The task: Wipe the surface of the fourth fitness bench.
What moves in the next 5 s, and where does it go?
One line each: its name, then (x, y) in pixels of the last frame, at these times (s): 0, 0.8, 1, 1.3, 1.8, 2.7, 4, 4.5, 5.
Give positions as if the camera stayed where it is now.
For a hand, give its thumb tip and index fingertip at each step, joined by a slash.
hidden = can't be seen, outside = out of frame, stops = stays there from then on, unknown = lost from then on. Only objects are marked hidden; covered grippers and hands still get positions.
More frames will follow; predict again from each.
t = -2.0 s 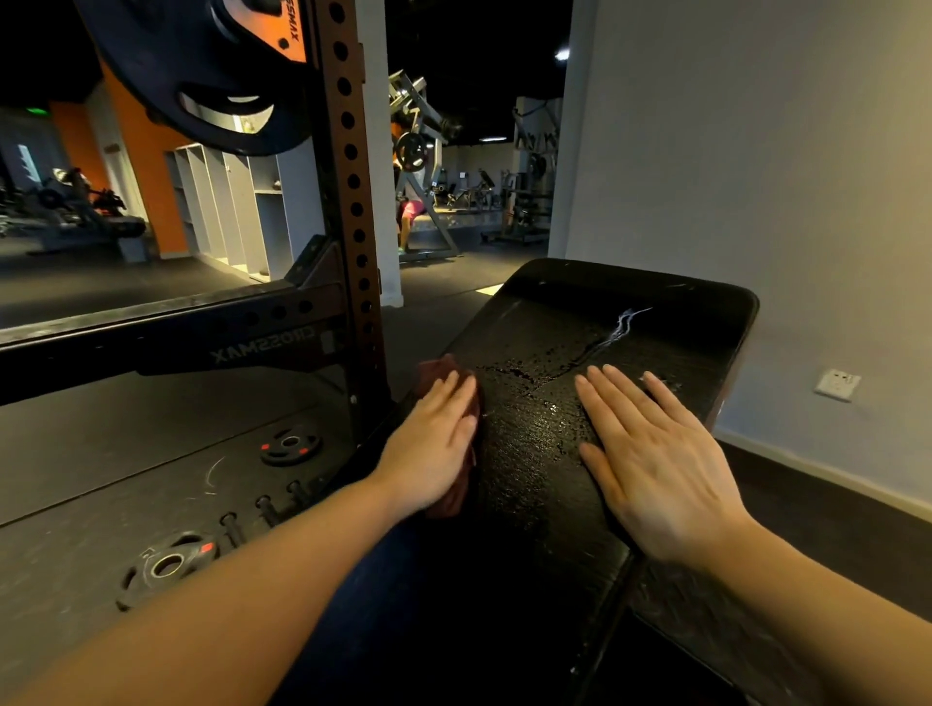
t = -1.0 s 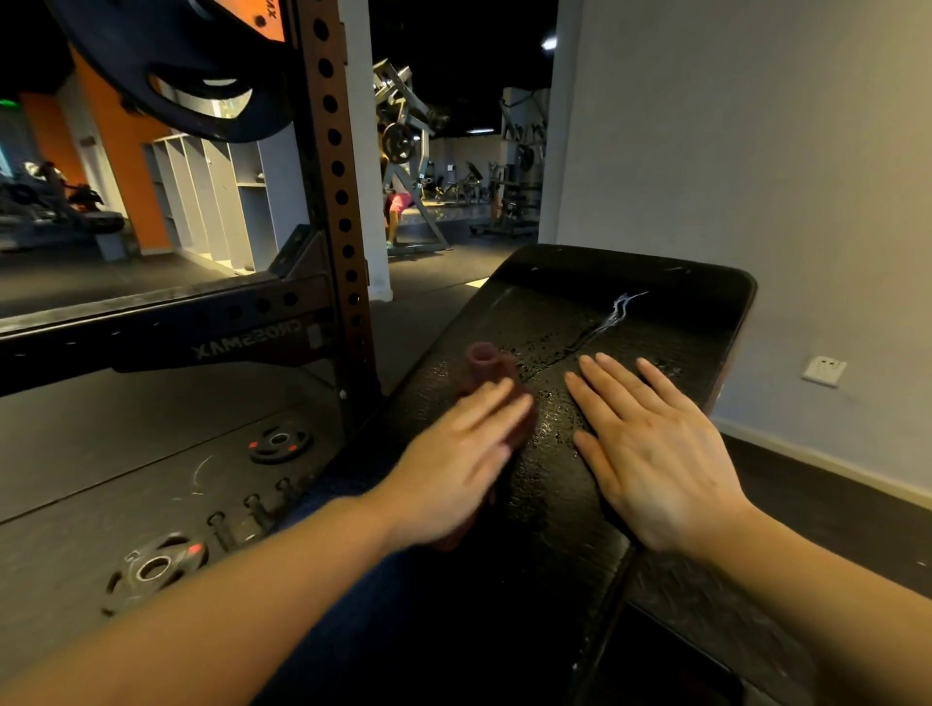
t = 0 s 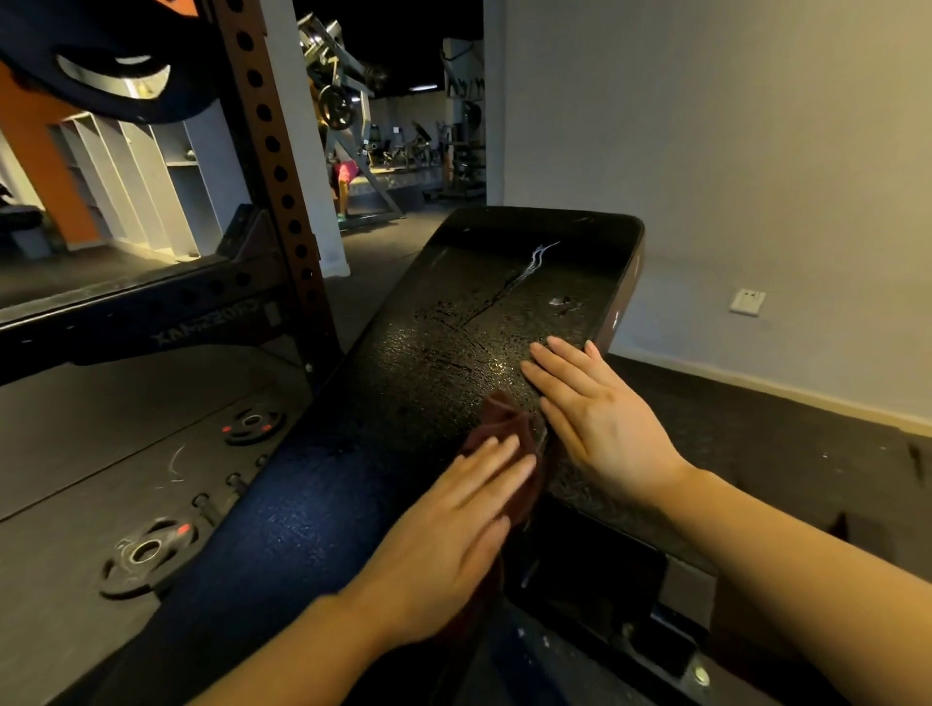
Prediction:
dark red cloth: (507, 444) (554, 420) (555, 361) (549, 327) (509, 337) (487, 334) (421, 319) (404, 276) (426, 237)
left hand: (509, 512)/(533, 450) (536, 388)/(567, 370) (506, 372)/(522, 347) (510, 422)/(498, 354) (493, 412)/(445, 340) (491, 399)/(442, 327) (407, 365)/(385, 310) (414, 351)/(392, 305) (414, 348)/(410, 279)
right hand: (541, 401)/(525, 364) (537, 461)/(541, 375) (541, 428)/(527, 356) (564, 348)/(550, 322) (525, 366)/(496, 335) (525, 347)/(483, 305) (444, 325)/(417, 295) (416, 290)/(398, 263) (437, 268)/(422, 238)

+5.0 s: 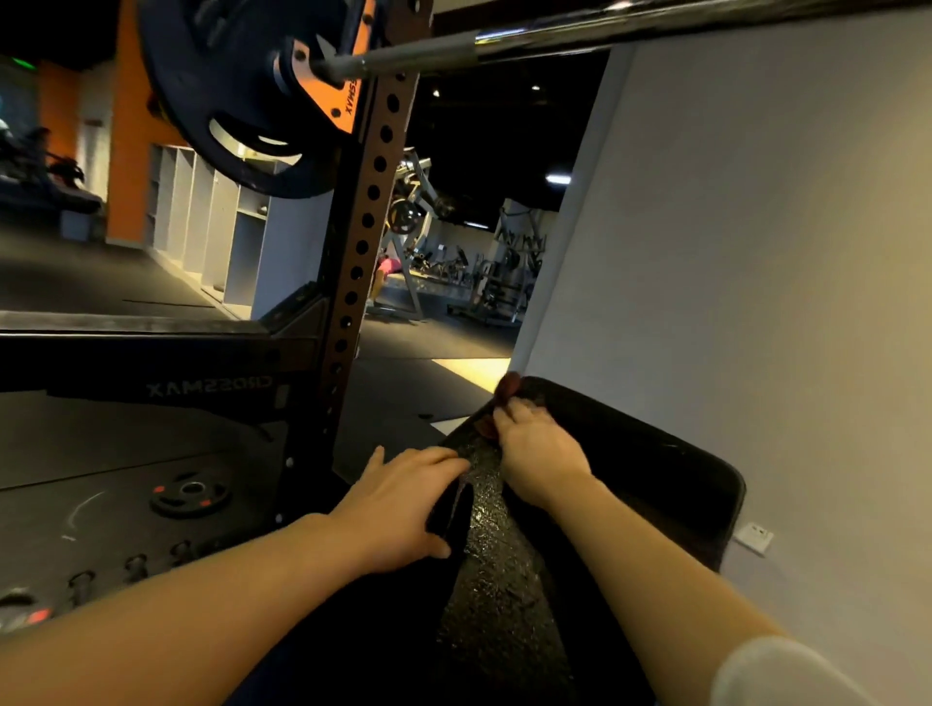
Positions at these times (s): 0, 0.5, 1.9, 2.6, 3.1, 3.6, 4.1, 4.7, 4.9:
dark red cloth: (499, 403) (503, 405) (676, 434) (681, 438) (666, 469) (776, 555) (734, 571) (749, 612) outside
left hand: (460, 543)/(476, 452) (519, 546)/(514, 444) (652, 623)/(654, 509) (641, 631)/(649, 516) (636, 626)/(649, 520) (684, 628)/(709, 528) (690, 631)/(718, 540) stops
right hand: (502, 442)/(492, 400) (524, 433)/(504, 395) (673, 467)/(677, 432) (686, 479)/(673, 436) (669, 522)/(657, 460) (811, 525)/(796, 482) (746, 553)/(741, 494) (719, 640)/(748, 561) (779, 601)/(797, 582)

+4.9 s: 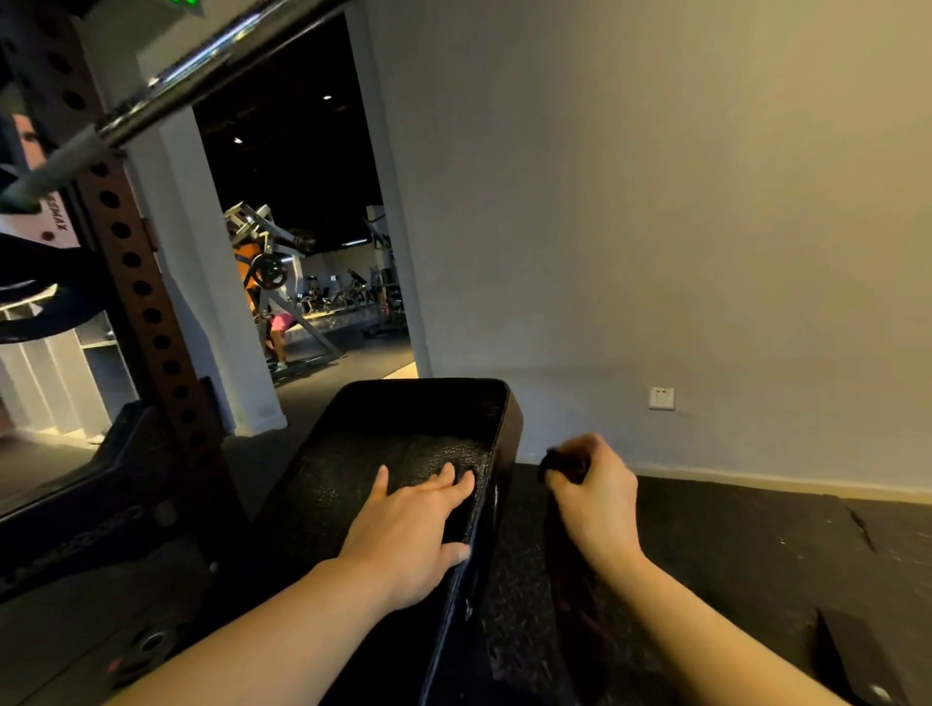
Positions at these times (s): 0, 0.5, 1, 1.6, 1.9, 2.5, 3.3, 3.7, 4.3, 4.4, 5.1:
dark red cloth: (571, 560) (511, 535) (515, 497) (538, 481) (516, 497) (504, 555) (511, 579) (510, 569) (514, 498) (501, 561) (503, 634)
right hand: (551, 467)/(557, 446) (518, 467)/(502, 431) (523, 424)/(509, 403) (486, 407)/(469, 378) (482, 450)/(458, 419) (492, 593)/(477, 529) (504, 512)/(494, 477) (510, 522)/(497, 485) (490, 511)/(495, 461) (489, 599)/(482, 543) (477, 627)/(484, 598)

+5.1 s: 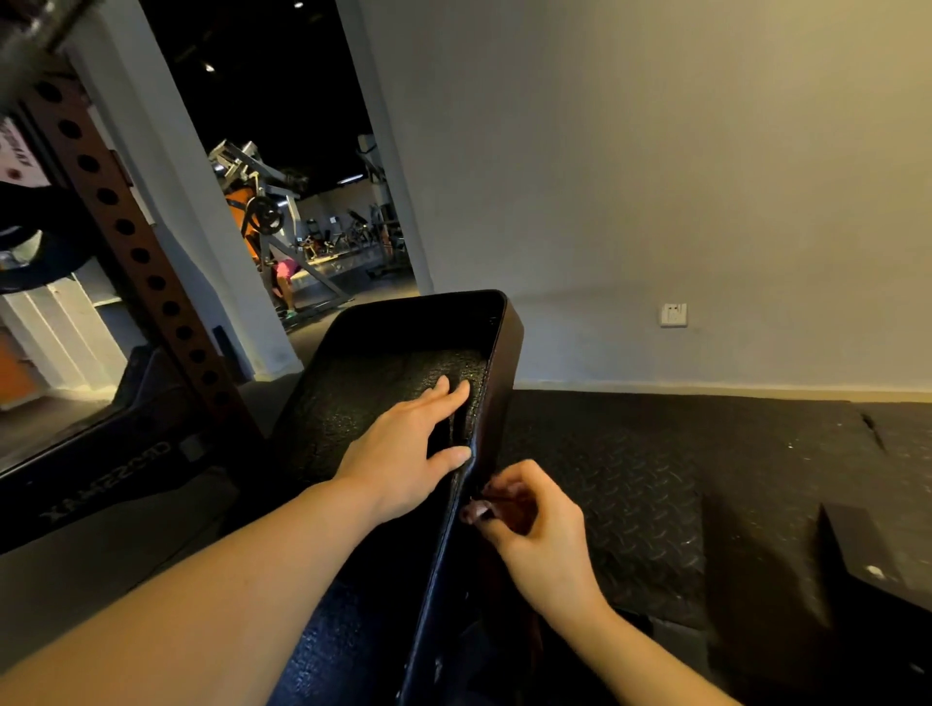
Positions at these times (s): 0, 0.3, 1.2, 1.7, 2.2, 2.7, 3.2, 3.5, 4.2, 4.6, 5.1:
dark red cloth: (507, 524) (526, 489) (483, 610) (488, 614) (505, 604) (523, 538) (515, 606) (462, 557) (306, 590) (394, 560) (465, 697)
left hand: (467, 446)/(468, 370) (468, 444)/(470, 370) (438, 622)/(432, 495) (434, 625)/(438, 501) (431, 616)/(434, 501) (435, 615)/(439, 501) (435, 609)/(437, 500) (423, 618)/(427, 515) (257, 494)/(241, 451) (402, 567)/(412, 490) outside/(476, 615)
right hand: (482, 520)/(487, 494) (494, 373)/(503, 340) (461, 636)/(450, 587) (469, 610)/(461, 574) (489, 618)/(478, 565) (504, 528)/(500, 479) (491, 524)/(510, 449) (483, 587)/(448, 510) (450, 510)/(435, 468) (448, 525)/(428, 470) outside/(480, 640)

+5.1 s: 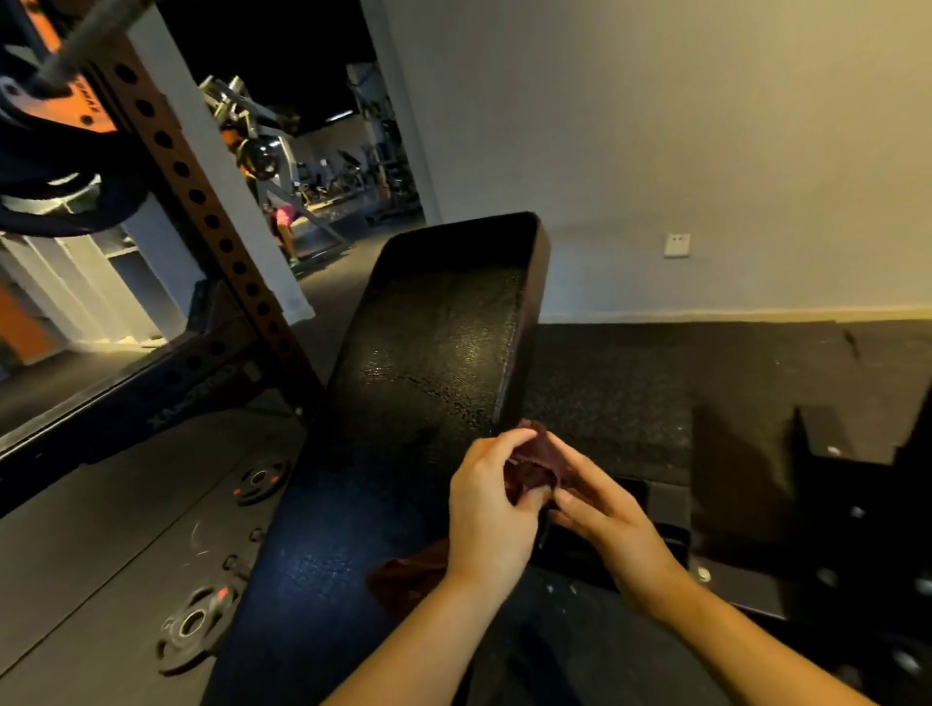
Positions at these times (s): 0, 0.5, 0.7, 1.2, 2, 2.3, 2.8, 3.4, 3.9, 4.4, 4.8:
dark red cloth: (530, 469) (557, 472) (514, 500) (519, 464) (543, 507) (515, 526) (508, 513) (475, 533) (516, 593) outside outside
left hand: (539, 487)/(534, 424) (439, 590)/(447, 518) (449, 619)/(444, 522) (468, 565)/(457, 477) (462, 573)/(459, 484) (464, 573)/(459, 484) (459, 568)/(454, 481) (464, 631)/(464, 557) (454, 604)/(461, 532) outside/(414, 667) outside
right hand: (545, 491)/(537, 439) (554, 479)/(556, 431) (503, 475)/(503, 438) (515, 484)/(499, 455) (537, 502)/(520, 474) (513, 555)/(494, 554) (499, 537)/(489, 526) (482, 574)/(458, 565) (509, 598)/(501, 594) (499, 695)/(487, 652) outside

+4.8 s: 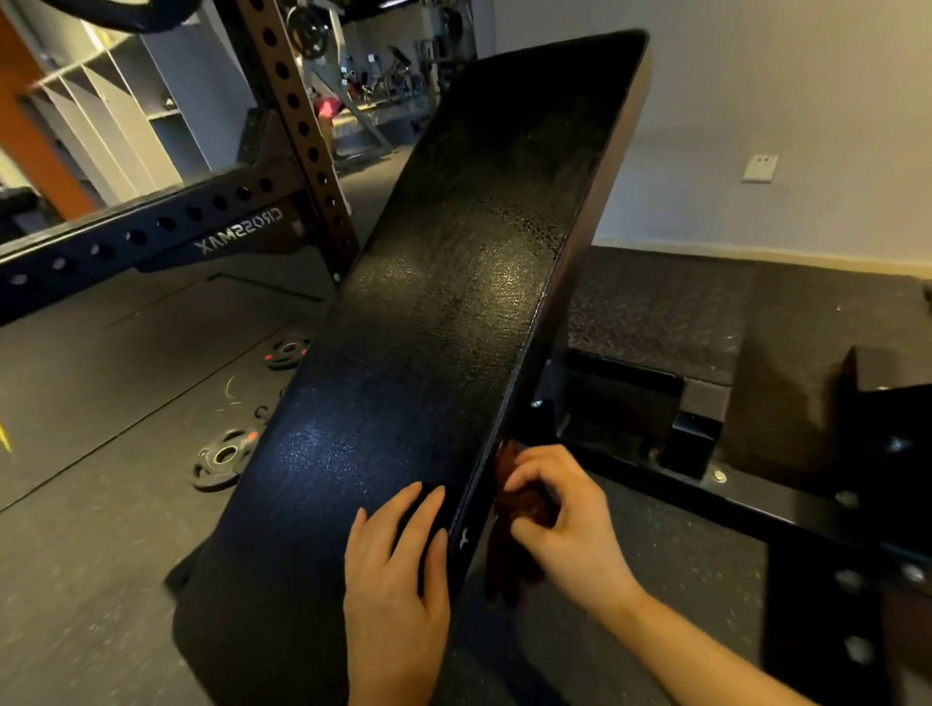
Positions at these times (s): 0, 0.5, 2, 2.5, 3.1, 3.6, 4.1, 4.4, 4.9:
dark red cloth: (517, 509) (526, 484) (520, 482) (521, 549) (517, 486) (474, 625) (484, 586) (473, 634) (492, 607)
left hand: (440, 540)/(439, 490) (443, 547)/(445, 495) (445, 550)/(442, 499) (446, 548)/(445, 498) (440, 560)/(430, 504) (419, 574)/(411, 526) stops
right hand: (516, 524)/(503, 492) (529, 459)/(538, 414) (503, 482)/(506, 456) (498, 506)/(516, 467) (512, 453)/(525, 411) (453, 552)/(474, 523) (470, 584)/(478, 561) (459, 601)/(464, 583) (482, 550)/(488, 532)

